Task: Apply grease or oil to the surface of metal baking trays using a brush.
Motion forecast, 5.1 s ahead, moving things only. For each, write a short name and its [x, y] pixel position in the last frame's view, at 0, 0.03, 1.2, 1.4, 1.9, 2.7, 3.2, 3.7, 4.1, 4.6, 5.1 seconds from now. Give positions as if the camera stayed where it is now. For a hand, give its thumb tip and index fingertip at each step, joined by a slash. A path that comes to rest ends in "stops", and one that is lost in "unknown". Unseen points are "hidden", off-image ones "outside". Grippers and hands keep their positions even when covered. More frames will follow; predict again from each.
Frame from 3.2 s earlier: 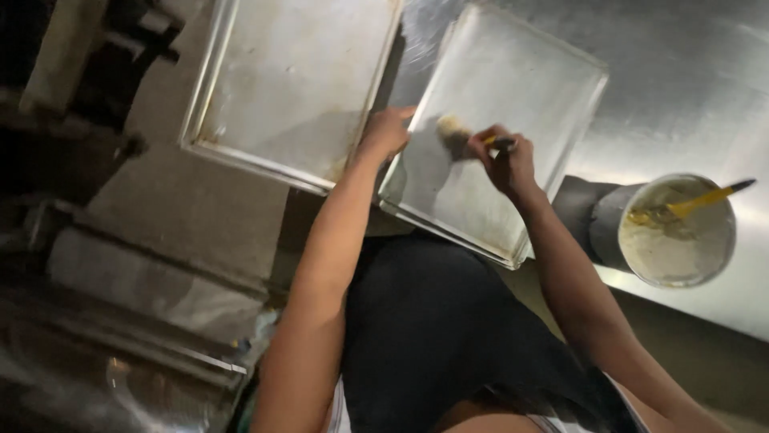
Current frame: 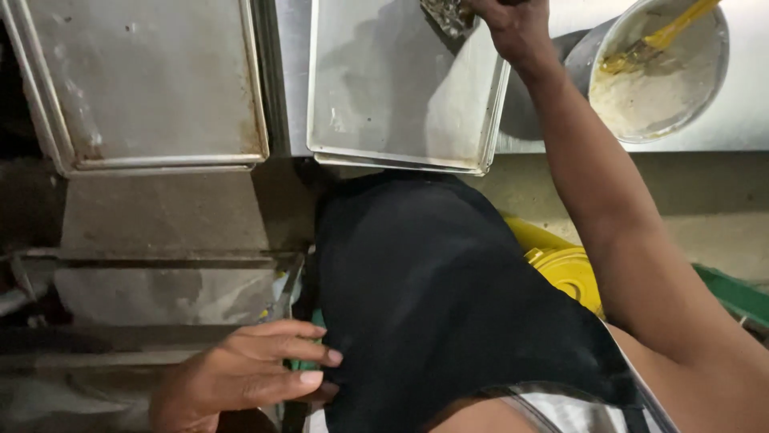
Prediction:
yellow-handled grease brush: [454, 12] [456, 13] [462, 39] [459, 49] [428, 51] [436, 70] [687, 85] [636, 57] [369, 142] outside outside
plain silver baking tray: [406, 66] [406, 66] [406, 66] [406, 66] [406, 66] [406, 66] [411, 57] [415, 63] [411, 71] [425, 67] [424, 58]
left hand: outside/[314, 377] outside/[311, 375] [561, 218]/[563, 294] [564, 239]/[573, 320] [568, 234]/[527, 335] [463, 231]/[497, 237] [314, 136]/[302, 99] [315, 131]/[309, 101] [318, 135]/[311, 92] [316, 133]/[320, 88] [325, 120]/[324, 72]
right hand: [466, 1]/[469, 1] [468, 1]/[471, 3] [460, 38]/[466, 36] [457, 45]/[462, 41] [428, 46]/[435, 45] [430, 69]/[436, 67] [697, 63]/[695, 72] [621, 50]/[638, 40] [377, 141]/[376, 139] outside outside

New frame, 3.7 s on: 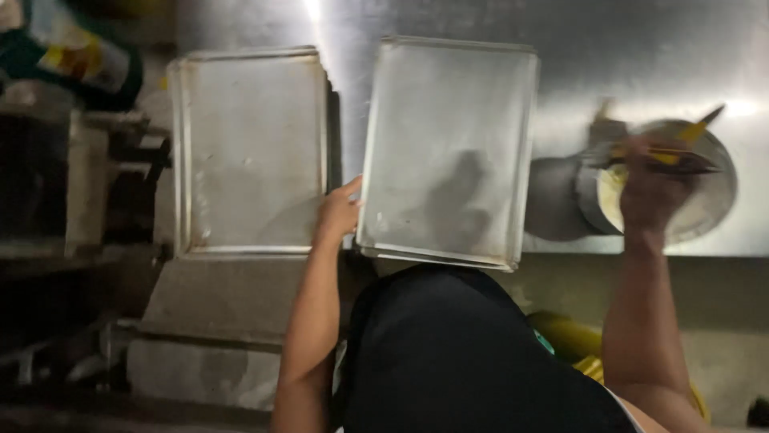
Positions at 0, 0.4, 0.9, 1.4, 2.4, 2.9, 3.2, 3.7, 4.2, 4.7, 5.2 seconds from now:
yellow-handled grease brush: [643, 150] [406, 213] [436, 94] [501, 58] [482, 94] [399, 171] [310, 185] [298, 177] [289, 175] [318, 192] [515, 181]
plain silver baking tray: [447, 152] [442, 158] [454, 156] [454, 148] [445, 151] [318, 154] [246, 174] [229, 195] [217, 197] [237, 180] [196, 186]
left hand: [361, 202]/[358, 178] [363, 205]/[361, 171] [362, 203]/[368, 168] [370, 193]/[372, 156] [357, 176]/[349, 146] [248, 185]/[243, 162] [183, 222]/[178, 197] [214, 261]/[249, 239] [203, 250]/[248, 230] [232, 272]/[267, 249] [303, 236]/[306, 230]
right hand: [628, 145]/[643, 137] [413, 212]/[412, 210] [446, 96]/[448, 91] [500, 58]/[505, 54] [495, 98]/[500, 99] [394, 168]/[398, 161] [307, 179]/[312, 174] [297, 168]/[301, 166] [286, 165]/[290, 162] [318, 183]/[320, 180] [520, 175]/[524, 170]

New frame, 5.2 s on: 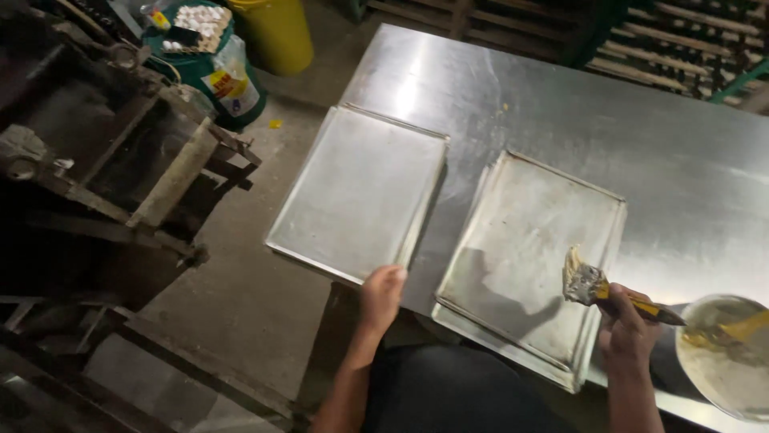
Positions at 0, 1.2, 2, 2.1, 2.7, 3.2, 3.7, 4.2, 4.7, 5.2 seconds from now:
yellow-handled grease brush: [610, 293] outside [740, 330] outside [498, 294] [543, 188] [565, 207] [549, 332] [590, 183] [566, 265]
plain silver baking tray: [358, 196] [382, 195] stops
stained silver baking tray: [535, 256] [551, 252] [539, 264] [547, 269] [547, 240] [549, 245] [540, 246] [545, 241] [547, 242] [486, 217]
left hand: [402, 273]/[401, 270] [458, 259]/[461, 238] [451, 265]/[459, 240] [458, 265]/[466, 238] [454, 257]/[466, 224] [456, 246]/[467, 226] [451, 243]/[460, 218] [452, 246]/[461, 220] [451, 239]/[457, 219] [409, 203]/[413, 184]
right hand: [618, 289]/[620, 287] outside [710, 317]/[721, 326] [743, 320]/[745, 327] [500, 303]/[501, 296] [552, 192]/[546, 188] [583, 210]/[580, 206] [573, 330]/[568, 326] [586, 175]/[596, 177] [554, 261]/[560, 262]

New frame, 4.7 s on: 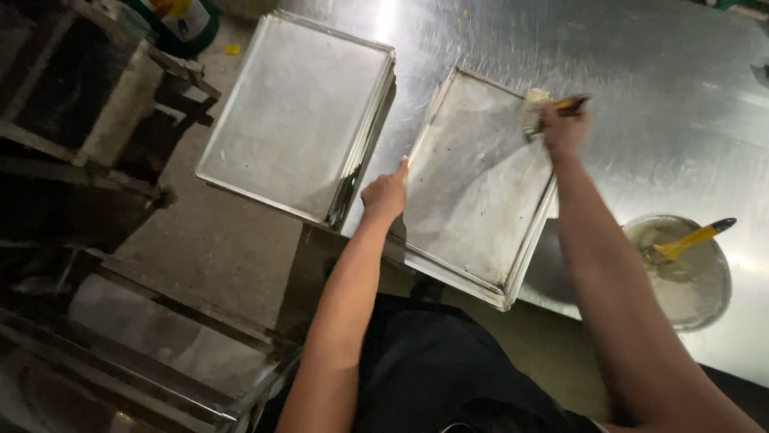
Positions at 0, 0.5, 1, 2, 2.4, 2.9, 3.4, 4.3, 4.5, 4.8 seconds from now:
yellow-handled grease brush: [553, 111] [508, 202] [493, 218] [530, 226] [521, 222] [706, 263] [669, 256] [484, 104] [497, 91] [447, 215]
stained silver baking tray: [483, 178] [422, 153] [285, 118] [292, 120] stops
silver baking tray with small specks: hidden [485, 263] [485, 263] [474, 191] [472, 187] [471, 163] [475, 178] [475, 175] [479, 181] [475, 176]
left hand: [397, 179]/[405, 157] [352, 141]/[356, 119] [219, 134]/[230, 107] [400, 186]/[407, 165] [398, 185]/[399, 154] [387, 178]/[390, 156] [393, 182]/[398, 161] [399, 177]/[409, 157] [406, 180]/[409, 162] [393, 179]/[405, 155]
right hand: [549, 102]/[560, 104] [496, 199]/[504, 199] [486, 212]/[498, 213] [532, 220]/[530, 218] [526, 217]/[523, 216] [709, 245]/[709, 252] [653, 242]/[662, 253] [492, 108]/[496, 108] [497, 90]/[500, 87] [463, 209]/[462, 207]

